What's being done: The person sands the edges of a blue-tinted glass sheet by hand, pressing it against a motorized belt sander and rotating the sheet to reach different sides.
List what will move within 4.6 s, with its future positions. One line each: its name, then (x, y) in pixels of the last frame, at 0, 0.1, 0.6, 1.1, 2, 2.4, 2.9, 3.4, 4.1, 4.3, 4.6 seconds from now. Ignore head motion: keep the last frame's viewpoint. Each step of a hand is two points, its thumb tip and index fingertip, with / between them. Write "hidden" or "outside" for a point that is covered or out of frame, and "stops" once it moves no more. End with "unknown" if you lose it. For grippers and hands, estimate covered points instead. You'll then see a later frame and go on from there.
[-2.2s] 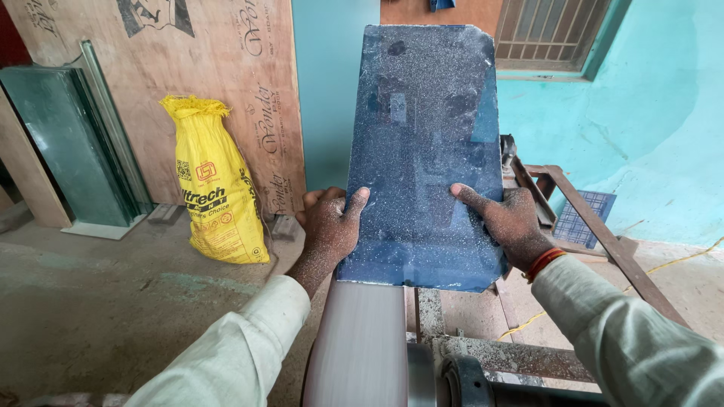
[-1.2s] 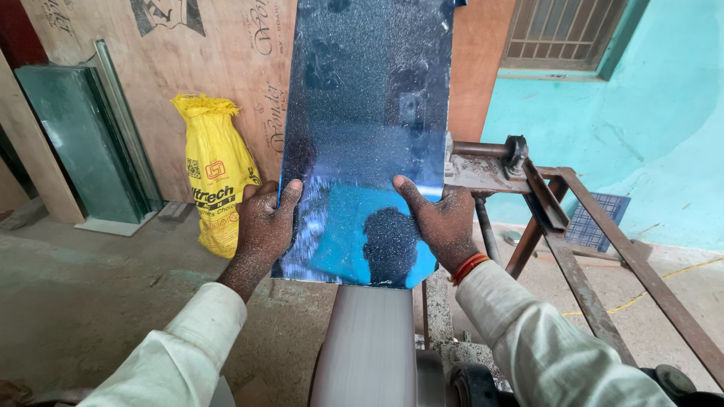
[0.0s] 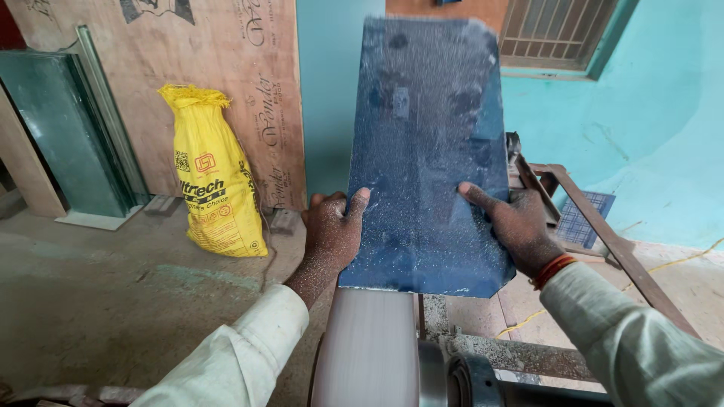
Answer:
blue-tinted glass sheet: (428, 149) (418, 162) (342, 161) (373, 137) (466, 126) (470, 81) (449, 89) (365, 127) (332, 135) (332, 146) (339, 145)
left hand: (369, 192)/(357, 216) (357, 197)/(345, 225) (281, 201)/(270, 238) (306, 190)/(308, 201) (413, 181)/(408, 163) (419, 171)/(414, 153) (371, 104)/(308, 57) (294, 134)/(285, 148) (266, 152)/(260, 175) (273, 144)/(277, 164) (279, 146)/(270, 169)
right hand: (466, 191)/(471, 194) (452, 199)/(458, 206) (376, 191)/(392, 199) (410, 176)/(428, 202) (512, 150)/(513, 190) (442, 103)/(426, 120) (464, 124)/(451, 122) (409, 151)/(410, 163) (378, 151)/(400, 161) (380, 157)/(396, 179) (390, 156)/(407, 179)

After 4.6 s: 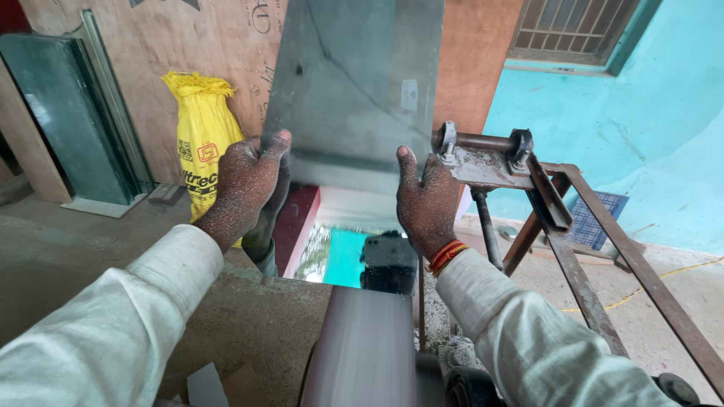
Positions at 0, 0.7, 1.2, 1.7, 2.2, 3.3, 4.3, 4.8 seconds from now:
blue-tinted glass sheet: (347, 136) (347, 131) (346, 132) (334, 131) (327, 125) (409, 133) (427, 148) (380, 175)
left hand: (286, 136)/(277, 159) (286, 137)/(266, 166) (286, 137)/(269, 164) (274, 142)/(261, 170) (266, 137)/(257, 165) (353, 139)/(323, 147) (373, 152)/(342, 162) (331, 168)/(300, 183)
right hand: (400, 149)/(417, 173) (400, 152)/(408, 171) (401, 150)/(408, 175) (392, 149)/(400, 174) (390, 141)/(398, 165) (472, 154)/(468, 186) (484, 164)/(489, 196) (436, 177)/(447, 192)

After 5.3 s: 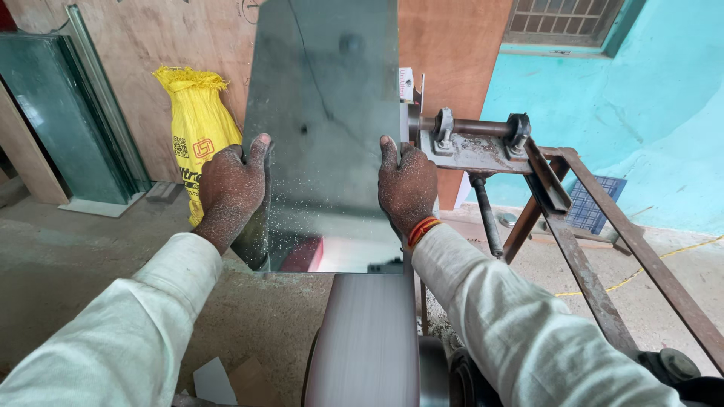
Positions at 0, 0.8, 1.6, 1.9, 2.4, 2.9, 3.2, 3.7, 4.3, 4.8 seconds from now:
blue-tinted glass sheet: (325, 130) (382, 115) (437, 119) (382, 103) (312, 106) (345, 142) (384, 152) (431, 152) (335, 120) (324, 124)
left hand: (267, 138)/(245, 164) (324, 111)/(298, 130) (378, 115)/(345, 128) (312, 97)/(295, 121) (236, 104)/(227, 133) (288, 136)/(260, 155) (332, 145)/(304, 162) (376, 153)/(356, 180) (298, 142)/(283, 179) (292, 141)/(276, 173)
right hand: (385, 136)/(395, 165) (449, 127)/(442, 157) (503, 136)/(499, 167) (449, 113)/(448, 140) (385, 109)/(396, 120) (406, 146)/(409, 174) (444, 158)/(446, 181) (503, 186)/(492, 157) (391, 99)/(427, 126) (382, 102)/(426, 132)

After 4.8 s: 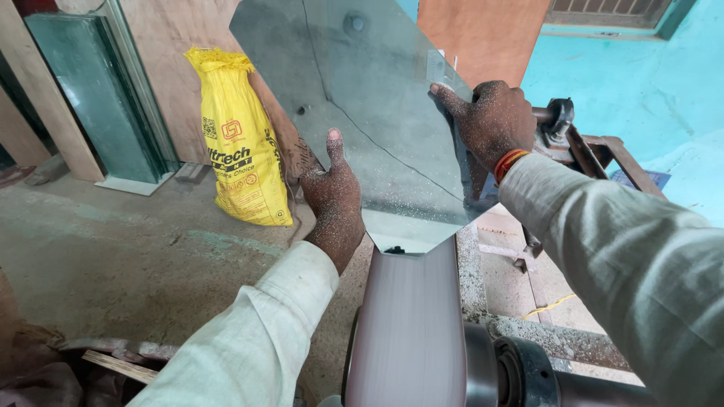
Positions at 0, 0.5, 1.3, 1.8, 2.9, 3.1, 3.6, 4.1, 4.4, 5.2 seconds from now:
blue-tinted glass sheet: (368, 111) (381, 98) (384, 94) (385, 73) (400, 138) (396, 115) (385, 65) (374, 82) (389, 115) (373, 98)
left hand: (335, 128)/(314, 161) (359, 131)/(358, 173) (362, 125)/(363, 152) (363, 114)/(358, 162) (366, 152)/(362, 204) (363, 136)/(363, 181) (354, 112)/(367, 157) (347, 121)/(350, 144) (354, 133)/(338, 171) (298, 98)/(275, 133)
right hand: (432, 88)/(475, 122) (448, 80)/(493, 107) (453, 77)/(499, 104) (458, 52)/(511, 69) (453, 128)/(490, 135) (457, 98)/(505, 131) (472, 47)/(530, 54) (456, 63)/(505, 96) (456, 98)/(493, 130) (534, 72)/(606, 76)

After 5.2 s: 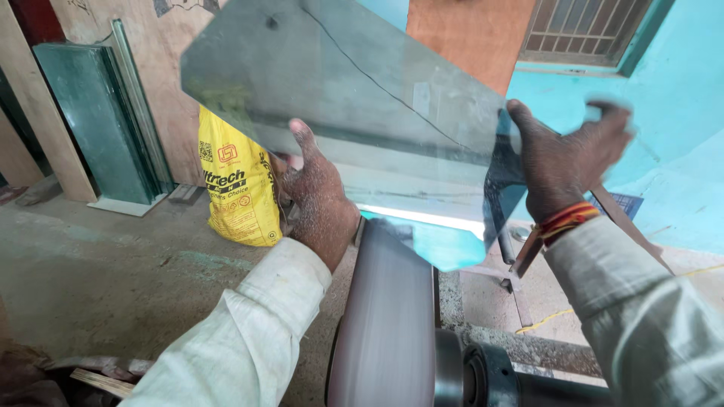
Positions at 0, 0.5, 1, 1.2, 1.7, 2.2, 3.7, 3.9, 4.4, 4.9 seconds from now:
blue-tinted glass sheet: (362, 119) (390, 139) (338, 176) (320, 168) (299, 173) (302, 177) (395, 189) (413, 192) (469, 198) (508, 204)
left hand: (294, 119)/(272, 151) (159, 94)/(249, 110) (221, 124)/(196, 142) (196, 110)/(178, 132) (179, 115)/(162, 141) (195, 118)/(172, 143) (290, 144)/(268, 160) (308, 142)/(286, 149) (354, 151)/(334, 154) (388, 156)/(340, 159)
right hand: (504, 95)/(569, 98) (559, 134)/(549, 167) (477, 145)/(477, 155) (454, 140)/(460, 159) (430, 141)/(442, 157) (433, 152)/(447, 176) (527, 162)/(533, 188) (547, 165)/(550, 190) (601, 167)/(615, 204) (638, 171)/(655, 209)

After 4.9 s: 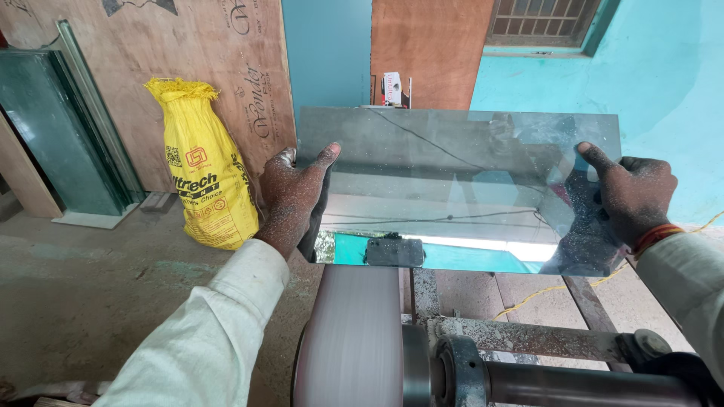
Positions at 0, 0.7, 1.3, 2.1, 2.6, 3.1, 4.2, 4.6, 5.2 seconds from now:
blue-tinted glass sheet: (462, 190) (485, 182) (491, 173) (459, 158) (378, 158) (292, 166) (257, 185) (299, 185) (405, 187)
left hand: (338, 150)/(293, 156) (359, 137)/(317, 145) (357, 131)/(335, 152) (313, 125)/(298, 129) (238, 131)/(221, 153) (148, 140)/(142, 165) (123, 150)/(112, 166) (174, 153)/(163, 170) (289, 144)/(268, 157)
right hand: (580, 148)/(599, 184) (617, 141)/(629, 183) (628, 129)/(633, 168) (606, 115)/(605, 150) (514, 108)/(514, 135) (434, 107)/(438, 138) (391, 128)/(410, 162) (429, 132)/(441, 160) (535, 143)/(542, 186)

